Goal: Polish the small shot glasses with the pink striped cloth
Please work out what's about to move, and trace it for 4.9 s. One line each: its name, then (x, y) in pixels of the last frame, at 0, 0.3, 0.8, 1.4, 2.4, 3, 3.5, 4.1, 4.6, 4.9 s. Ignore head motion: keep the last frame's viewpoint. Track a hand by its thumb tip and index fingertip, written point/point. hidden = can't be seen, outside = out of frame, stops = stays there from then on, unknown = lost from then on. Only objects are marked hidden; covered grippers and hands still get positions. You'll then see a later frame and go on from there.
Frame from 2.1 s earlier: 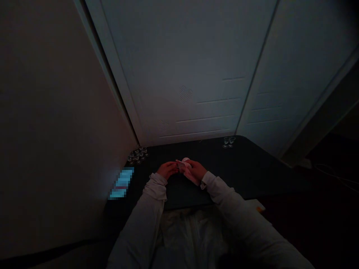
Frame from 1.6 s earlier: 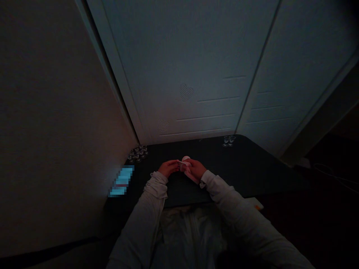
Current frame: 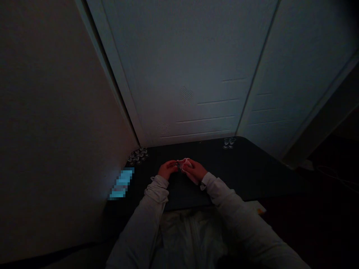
left hand: (178, 167)/(177, 161) (178, 165)/(175, 162) (179, 166)/(178, 164) (175, 163)/(175, 162) (179, 164)/(179, 160) (182, 166)/(180, 160) (179, 164)/(177, 161) (175, 160)/(174, 159) stops
right hand: (184, 167)/(182, 164) (185, 169)/(184, 161) (186, 169)/(185, 164) (190, 159)/(185, 160) (184, 163)/(183, 158) (184, 169)/(183, 169) (184, 168)/(183, 162) (182, 167)/(183, 156) (186, 164)/(181, 159) (184, 164)/(182, 160)

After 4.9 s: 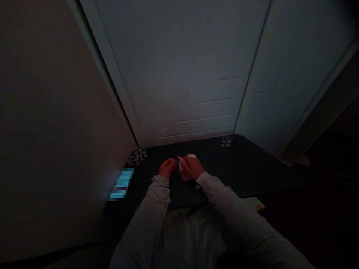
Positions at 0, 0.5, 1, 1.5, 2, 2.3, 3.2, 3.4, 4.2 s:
small clear stemmed shot glass: (177, 161) (177, 162) (178, 164) (179, 165) (179, 164) (176, 164) (180, 167) stops
left hand: (174, 161)/(174, 160) (176, 163)/(174, 161) (179, 165)/(175, 164) (180, 170)/(177, 163) (180, 170)/(177, 162) (176, 163)/(172, 157) (181, 167)/(178, 165) (178, 165)/(176, 161) (181, 167)/(180, 164)
right hand: (183, 163)/(180, 160) (183, 165)/(184, 161) (184, 160)/(187, 164) (185, 160)/(187, 166) (184, 162)/(186, 167) (185, 160)/(187, 167) (183, 163)/(184, 166) (186, 159)/(185, 163) (185, 162)/(187, 162)

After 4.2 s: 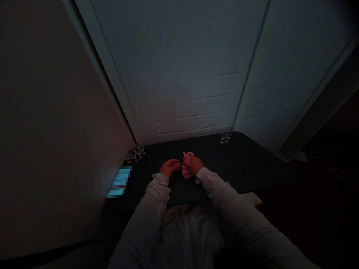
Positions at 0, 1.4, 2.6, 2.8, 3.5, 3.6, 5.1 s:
left hand: (180, 164)/(178, 161) (180, 165)/(178, 161) (175, 160)/(176, 158) (174, 160)/(175, 158) (172, 159)/(173, 157) stops
right hand: (184, 159)/(185, 159) (186, 157)/(185, 159) (188, 153)/(186, 157) (188, 154)/(185, 156) (184, 159)/(183, 160) stops

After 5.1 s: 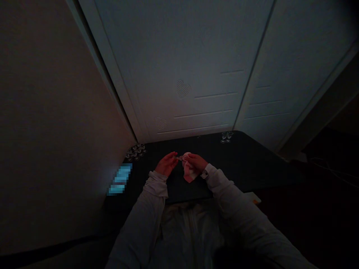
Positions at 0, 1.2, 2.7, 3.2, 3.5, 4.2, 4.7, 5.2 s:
left hand: (173, 159)/(174, 153) (173, 158)/(174, 154) (172, 156)/(174, 159) (170, 154)/(171, 158) (172, 155)/(174, 159) stops
right hand: (184, 157)/(184, 162) (183, 159)/(185, 165) (184, 161)/(182, 161) (185, 156)/(181, 154) (184, 159)/(180, 154) (185, 164)/(184, 165) stops

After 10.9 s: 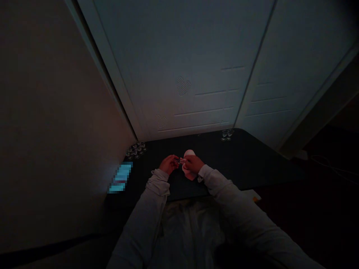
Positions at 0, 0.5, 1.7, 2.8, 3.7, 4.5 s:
left hand: (175, 155)/(177, 158) (175, 156)/(176, 158) (181, 161)/(181, 160) stops
right hand: (184, 162)/(184, 165) (185, 160)/(184, 163) (191, 149)/(187, 148) (187, 154)/(187, 159) stops

